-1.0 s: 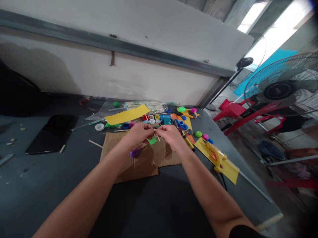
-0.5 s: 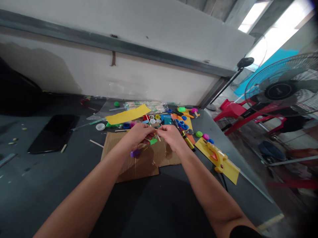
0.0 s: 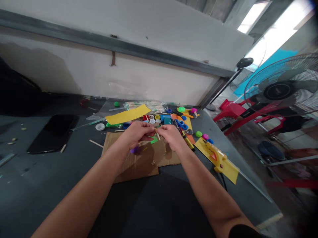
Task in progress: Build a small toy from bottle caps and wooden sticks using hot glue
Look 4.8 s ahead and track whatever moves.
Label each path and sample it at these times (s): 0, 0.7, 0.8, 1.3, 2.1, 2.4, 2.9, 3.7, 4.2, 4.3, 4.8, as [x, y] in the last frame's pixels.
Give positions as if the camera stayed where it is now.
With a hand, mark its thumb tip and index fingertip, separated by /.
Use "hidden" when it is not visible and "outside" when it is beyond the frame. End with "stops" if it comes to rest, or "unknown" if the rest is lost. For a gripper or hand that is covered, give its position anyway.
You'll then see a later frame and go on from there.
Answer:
left hand: [156, 129]/[154, 130] [146, 135]/[149, 132] [146, 136]/[149, 134] [150, 132]/[150, 135] [151, 141]/[149, 142] [152, 140]/[151, 143] [153, 140]/[151, 143] [153, 140]/[151, 143] stops
right hand: [156, 130]/[157, 133] [155, 131]/[159, 133] [155, 132]/[159, 134] [154, 138]/[156, 138] [154, 138]/[156, 141] [156, 137]/[157, 139] [155, 138]/[156, 139] [156, 140]/[158, 136] [156, 143]/[153, 139] [156, 142]/[153, 140] [157, 140]/[154, 140]

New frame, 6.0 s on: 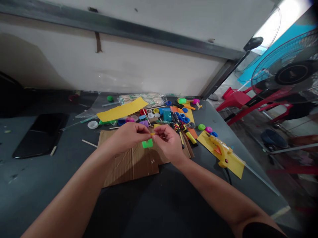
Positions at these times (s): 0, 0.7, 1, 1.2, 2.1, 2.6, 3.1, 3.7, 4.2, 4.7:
right hand: [153, 136]/[154, 132] [152, 137]/[152, 134] [151, 135]/[152, 133] [151, 135]/[153, 133] [154, 136]/[154, 135] [154, 136]/[154, 135] [153, 137]/[155, 134] [155, 138]/[154, 138] stops

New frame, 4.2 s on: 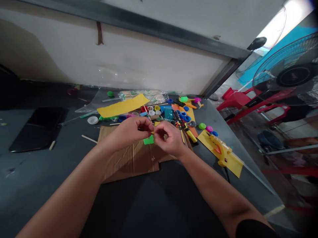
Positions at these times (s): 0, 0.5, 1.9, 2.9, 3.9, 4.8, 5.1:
right hand: [155, 135]/[156, 135] [153, 133]/[155, 134] [153, 131]/[156, 131] [156, 132]/[157, 128] [158, 133]/[158, 128] [159, 132]/[160, 131] [160, 133]/[160, 131]

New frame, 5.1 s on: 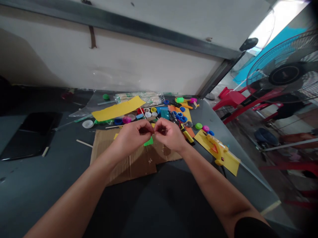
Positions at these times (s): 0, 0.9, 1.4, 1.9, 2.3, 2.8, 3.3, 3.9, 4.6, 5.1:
yellow hot glue gun: [216, 148] [216, 148] [216, 148] [216, 148] [216, 148] [217, 146] [227, 142] [196, 138] [182, 145] [181, 145]
left hand: [149, 134]/[153, 134] [149, 133]/[153, 132] [149, 134]/[154, 133] [150, 133]/[153, 132] [151, 133]/[153, 133] [152, 133]/[152, 131] [153, 133]/[153, 129] [153, 132]/[154, 125] stops
right hand: [156, 134]/[156, 133] [157, 134]/[156, 134] [157, 134]/[156, 133] [165, 125]/[165, 118] [220, 122]/[219, 120] [215, 151]/[220, 158] [230, 149]/[221, 149] [197, 143]/[185, 143] [175, 152]/[173, 152] [174, 151]/[173, 151]

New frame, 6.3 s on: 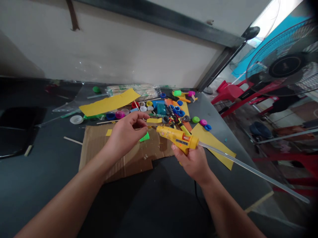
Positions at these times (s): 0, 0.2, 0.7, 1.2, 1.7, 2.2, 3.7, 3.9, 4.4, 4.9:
yellow hot glue gun: [180, 139] [178, 140] [178, 140] [178, 140] [178, 140] [178, 140] [231, 126] [225, 143] [221, 145] [224, 148]
yellow rectangular paper sheet: [215, 145] [215, 145] [215, 145] [215, 145] [215, 145] [215, 145] [215, 145] [209, 145] [246, 172] [225, 158]
right hand: [173, 146]/[172, 146] [171, 146]/[170, 146] [172, 146]/[169, 144] [172, 146]/[169, 143] [172, 146]/[170, 144] [172, 146]/[171, 144] [236, 131]/[206, 130] [222, 154]/[216, 147] [218, 144]/[215, 145] [222, 153]/[222, 155]

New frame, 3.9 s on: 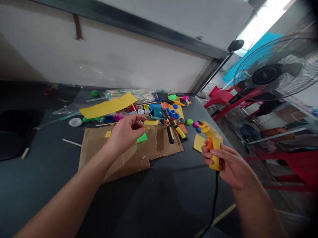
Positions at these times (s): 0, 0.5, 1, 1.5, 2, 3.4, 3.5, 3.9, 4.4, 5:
yellow hot glue gun: [213, 141] [212, 145] [215, 147] [208, 152] [204, 150] stops
yellow rectangular paper sheet: [200, 143] [232, 167] [214, 154] stops
left hand: [145, 129]/[147, 122] [146, 130]/[147, 122] [144, 130]/[145, 122] [144, 130]/[146, 122] [143, 130]/[146, 120] [145, 128]/[144, 120] [145, 128]/[144, 121] [144, 129]/[144, 121] [145, 129]/[144, 121] [143, 129]/[145, 130]
right hand: [211, 151]/[207, 145] [209, 144]/[207, 145] [213, 151]/[213, 153] [206, 144]/[210, 144] [152, 123]/[148, 123] [150, 131]/[149, 135] [150, 131]/[149, 135] [152, 130]/[148, 131] [147, 129]/[147, 130] [148, 130]/[148, 130]

